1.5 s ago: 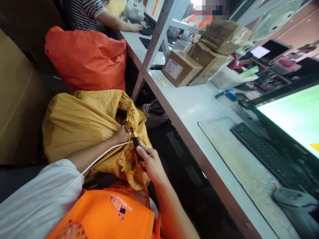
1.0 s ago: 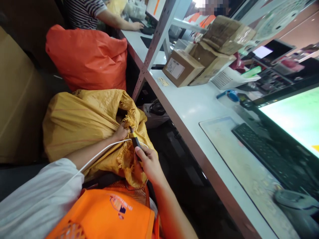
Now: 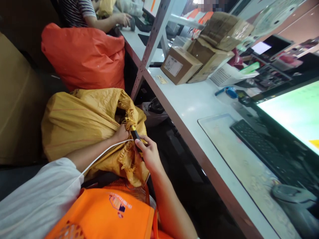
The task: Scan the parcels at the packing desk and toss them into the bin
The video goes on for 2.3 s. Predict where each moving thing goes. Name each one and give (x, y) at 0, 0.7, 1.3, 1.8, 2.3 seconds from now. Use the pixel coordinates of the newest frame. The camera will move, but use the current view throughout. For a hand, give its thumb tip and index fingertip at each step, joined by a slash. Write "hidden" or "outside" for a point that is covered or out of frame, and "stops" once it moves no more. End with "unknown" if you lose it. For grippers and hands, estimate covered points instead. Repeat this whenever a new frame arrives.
right hand: (135, 140)/(135, 139) (133, 145)/(132, 140) (131, 143)/(129, 136) (131, 143)/(129, 135) (134, 143)/(131, 135)

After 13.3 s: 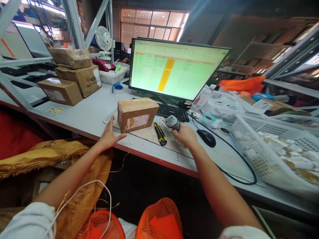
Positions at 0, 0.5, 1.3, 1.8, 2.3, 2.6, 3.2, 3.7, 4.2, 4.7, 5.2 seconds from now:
black and yellow utility knife: (160, 133) (160, 133) (160, 133) (160, 133) (166, 131) (174, 128) (168, 123) (178, 128) (181, 133) (180, 132) (180, 129)
taped cardboard parcel with pink label: (138, 115) (137, 115) (131, 117) (133, 116) (132, 120) (132, 120) (130, 122) (131, 121) (129, 121) (130, 120) (132, 116)
gray barcode scanner: (173, 124) (157, 134) hidden hidden (208, 140) stops
left hand: (126, 133)/(113, 114) (130, 127)/(116, 107) (123, 125)/(116, 110) (123, 125)/(116, 111) (122, 128)/(120, 116) (121, 130)/(122, 123) (123, 131)/(123, 122) (123, 130)/(121, 121) (123, 130)/(121, 121) (123, 129)/(121, 121) (128, 126)/(131, 101)
right hand: (172, 131)/(175, 128) (162, 140)/(162, 137) (178, 117)/(177, 112) (174, 117)/(173, 112) (161, 125)/(158, 126) (165, 117)/(160, 117) (162, 123)/(158, 114) (173, 132)/(174, 118) (176, 134)/(175, 136) (176, 133)/(175, 137) (175, 136)/(176, 117)

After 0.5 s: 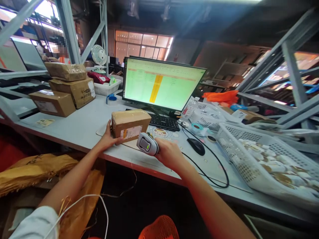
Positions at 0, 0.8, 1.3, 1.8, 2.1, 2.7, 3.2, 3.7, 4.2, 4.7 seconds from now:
black and yellow utility knife: (153, 143) (153, 143) (153, 143) (159, 141) (165, 138) (160, 133) (170, 138) (172, 143) (172, 142) (170, 139)
taped cardboard parcel with pink label: (131, 125) (125, 127) (126, 127) (126, 130) (126, 131) (124, 132) (125, 132) (123, 131) (124, 131) (125, 127)
gray barcode scanner: (150, 145) hidden hidden (195, 150) stops
left hand: (123, 137)/(109, 118) (116, 136)/(109, 121) (117, 136)/(110, 121) (115, 139)/(114, 127) (114, 141)/(116, 134) (116, 143)/(116, 133) (117, 141)/(115, 132) (117, 141)/(114, 132) (117, 141)/(114, 132) (122, 137)/(124, 113)
right hand: (155, 151)/(154, 147) (170, 127)/(169, 122) (166, 127)/(165, 122) (154, 135)/(151, 135) (157, 127)/(152, 128) (154, 134)/(151, 124) (165, 142)/(165, 128) (168, 144)/(167, 146) (168, 143)/(167, 146) (166, 146)/(166, 128)

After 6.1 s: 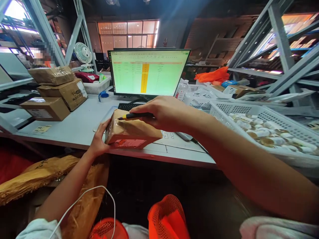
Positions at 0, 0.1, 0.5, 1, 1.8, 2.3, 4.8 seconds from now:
black and yellow utility knife: (137, 116) (134, 116) (155, 120) (168, 131) (161, 135) stops
taped cardboard parcel with pink label: (132, 131) (132, 130) (130, 130) (120, 127) (121, 125) (121, 123) hidden
left hand: (119, 142)/(111, 118) (118, 142)/(111, 119) (118, 146)/(111, 120) (109, 131)/(103, 113) (131, 129)/(125, 124) (130, 130)/(126, 124) unknown
right hand: (138, 120)/(131, 114) (134, 120)/(129, 114) (152, 121)/(150, 115) (167, 134)/(164, 127) (127, 120)/(125, 115) (128, 105)/(133, 110) unknown

